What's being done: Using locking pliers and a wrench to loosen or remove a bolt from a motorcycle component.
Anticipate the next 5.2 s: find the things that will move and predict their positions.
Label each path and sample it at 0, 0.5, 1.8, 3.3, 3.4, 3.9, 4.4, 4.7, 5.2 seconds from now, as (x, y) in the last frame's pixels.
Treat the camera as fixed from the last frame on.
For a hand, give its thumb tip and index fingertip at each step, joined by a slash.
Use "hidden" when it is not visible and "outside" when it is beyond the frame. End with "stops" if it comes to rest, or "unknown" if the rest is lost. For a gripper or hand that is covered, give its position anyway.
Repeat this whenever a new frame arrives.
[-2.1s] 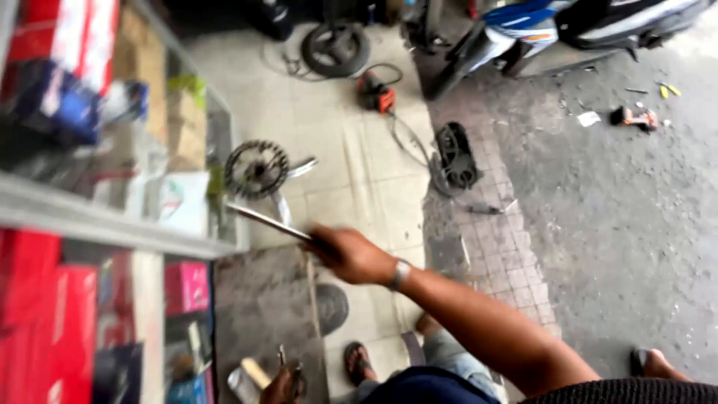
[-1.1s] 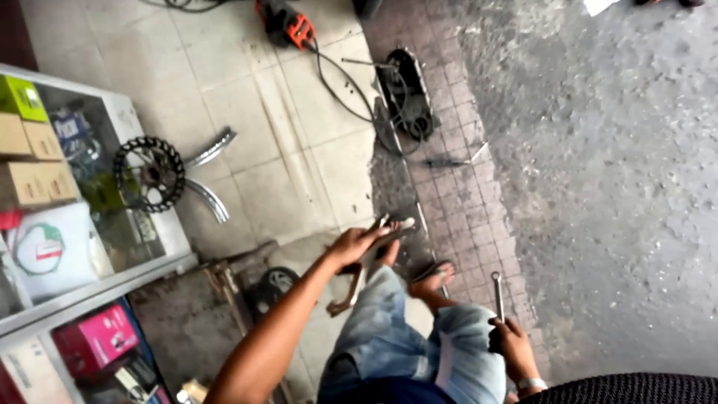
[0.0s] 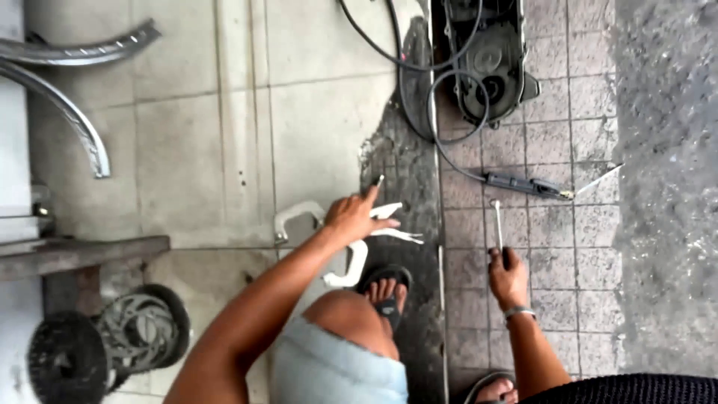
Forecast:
silver combination wrench: (499, 230) (464, 231) (434, 228) (463, 233) (454, 230) (475, 185) (458, 176) (447, 180) (453, 182)
C-clamp locking pliers: (348, 232) (373, 224) (372, 224) (403, 181) (390, 177) (412, 205) (400, 213) (404, 204) (397, 208)
left hand: (397, 217)/(376, 188) (407, 214)/(402, 199) (409, 233)/(406, 203) (406, 189)/(407, 177) (410, 182)/(408, 171) (446, 194)/(430, 190) (427, 184)/(398, 193) (429, 195)/(398, 198) (423, 189)/(390, 201)
right hand: (496, 248)/(495, 249) (465, 257)/(467, 257) (443, 251)/(450, 262) (464, 260)/(466, 253) (460, 255)/(463, 249) (464, 203)/(459, 213) (449, 198)/(445, 210) (439, 195)/(436, 206) (438, 203)/(438, 209)

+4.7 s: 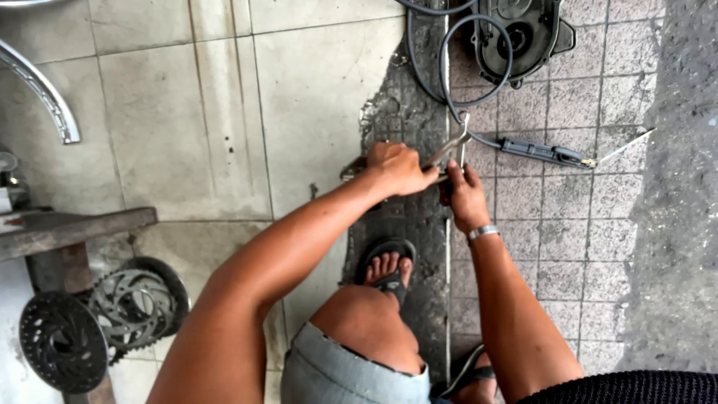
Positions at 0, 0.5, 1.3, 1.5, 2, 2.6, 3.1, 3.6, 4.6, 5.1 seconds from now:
silver combination wrench: (463, 146) (470, 148) (464, 138) (462, 147) (455, 149) (446, 146) (456, 164) (457, 196) (459, 180) (445, 175)
C-clamp locking pliers: (415, 174) (407, 180) (400, 189) (400, 199) (418, 182) (385, 189) (380, 183) (365, 173) (361, 181) (358, 174)
left hand: (447, 167)/(409, 168) (442, 162)/(401, 173) (442, 168)/(431, 162) (451, 180)/(442, 176) (442, 189)/(445, 170) (423, 172)/(423, 166) (415, 199)/(425, 151) (404, 182)/(400, 136) (403, 180)/(392, 127) (403, 178)/(393, 130)
right hand: (453, 163)/(449, 175) (452, 172)/(451, 179) (449, 166)/(452, 170) (445, 167)/(450, 170) (435, 168)/(442, 171) (428, 177)/(444, 181) (432, 184)/(455, 193) (456, 220)/(457, 223) (448, 208)/(450, 212) (447, 204)/(453, 212)

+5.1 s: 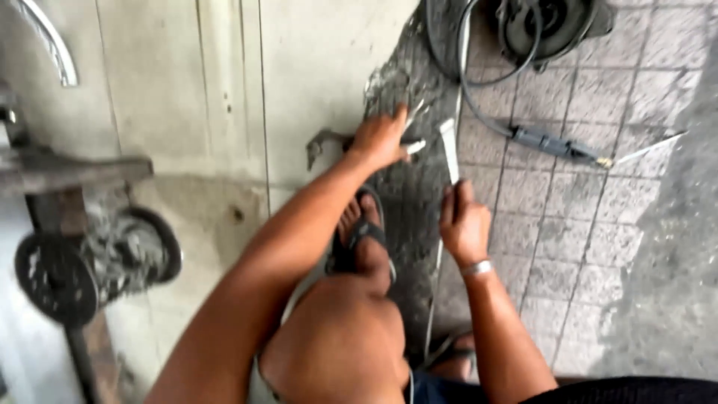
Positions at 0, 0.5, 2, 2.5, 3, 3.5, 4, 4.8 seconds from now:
silver combination wrench: (451, 155) (467, 158) (451, 184) (434, 190) (429, 190) (432, 177) (471, 179) (521, 212)
C-clamp locking pliers: (361, 144) (364, 162) (356, 189) (347, 186) (348, 183) (344, 174) (359, 161) (511, 221)
left hand: (408, 153)/(403, 99) (408, 159)/(410, 122) (406, 190)/(406, 170) (397, 190)/(398, 171) (397, 187)/(398, 170) (393, 189)/(397, 170) (398, 158)/(394, 142) (406, 117)/(397, 109)
right hand: (449, 186)/(455, 194) (470, 189)/(469, 188) (456, 212)/(458, 205) (436, 215)/(439, 211) (436, 216)/(439, 212) (436, 218)/(440, 223) (463, 213)/(464, 222) (507, 251)/(516, 255)

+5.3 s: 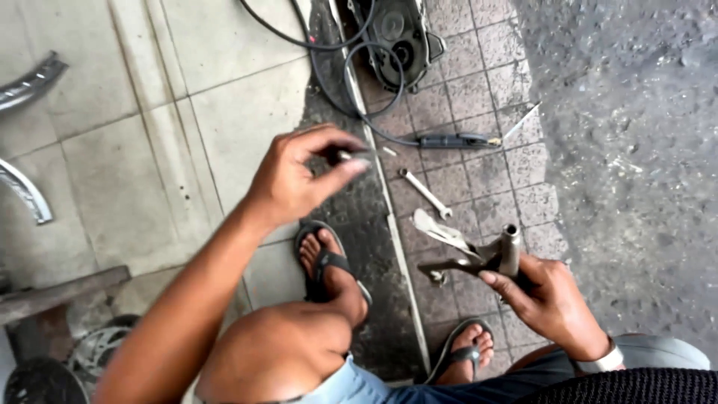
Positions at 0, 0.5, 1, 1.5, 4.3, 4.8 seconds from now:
C-clamp locking pliers: (482, 256) (487, 291) (495, 300) (529, 333) hidden hidden
silver threaded bolt: (346, 155) (521, 261) (562, 274) (639, 277) (648, 297) (682, 331)
left hand: (363, 170)/(365, 158) (530, 273)/(503, 255) (623, 292)/(588, 267) outside/(622, 262) outside/(618, 293) outside/(683, 299)
right hand: (488, 279)/(493, 275) (488, 305)/(517, 313) (496, 318)/(524, 329) (534, 339)/(538, 344) unknown

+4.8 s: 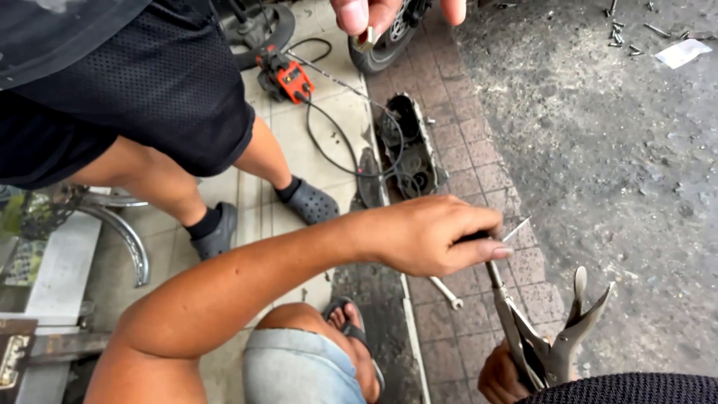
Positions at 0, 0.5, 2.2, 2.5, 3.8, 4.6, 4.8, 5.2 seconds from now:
C-clamp locking pliers: hidden (446, 313) hidden hidden (362, 295) stops
silver threaded bolt: (491, 265) (415, 263) hidden hidden (374, 232) (378, 242) stops
small brass-coloured nut: (366, 37) (366, 37) (366, 37) hidden (374, 231) (365, 244) (357, 247) (349, 255)
left hand: (504, 250)/(486, 248) (430, 244)/(378, 266) (334, 92)/(314, 69) (316, 75)/(306, 68) (366, 228)/(371, 226) (373, 227)/(383, 217) (372, 226)/(382, 217) (375, 235)/(384, 214)

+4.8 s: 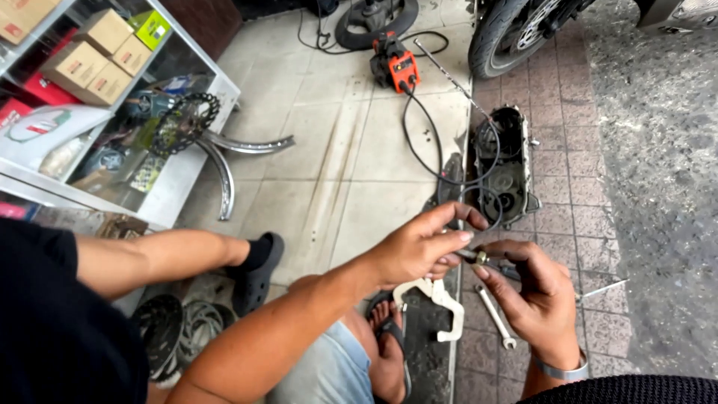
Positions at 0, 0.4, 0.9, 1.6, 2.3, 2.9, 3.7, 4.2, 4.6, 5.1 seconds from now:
silver threaded bolt: (466, 254) (475, 256) (477, 258) (473, 256) hidden hidden (489, 242) (495, 246) (497, 241) (500, 241)
small brass-coloured nut: (482, 256) (485, 262) (487, 263) (483, 263) (475, 286) (490, 268) (507, 248) (514, 251) (535, 251) (532, 247)
left hand: (470, 236)/(482, 230) (476, 247)/(491, 228) (477, 247)/(492, 230) (482, 233)/(449, 256) (484, 279)/(452, 264) (481, 259)/(455, 253) (489, 225)/(462, 244) (494, 229)/(469, 242) (486, 222)/(463, 240) (485, 219)/(465, 240)
right hand: (478, 270)/(487, 253) (496, 266)/(482, 274) (481, 273)/(483, 261) (481, 264)/(477, 272) (490, 271)/(469, 314) (484, 260)/(473, 295) (485, 264)/(498, 250) (493, 266)/(512, 253) (520, 271)/(534, 255) (513, 269)/(531, 255)

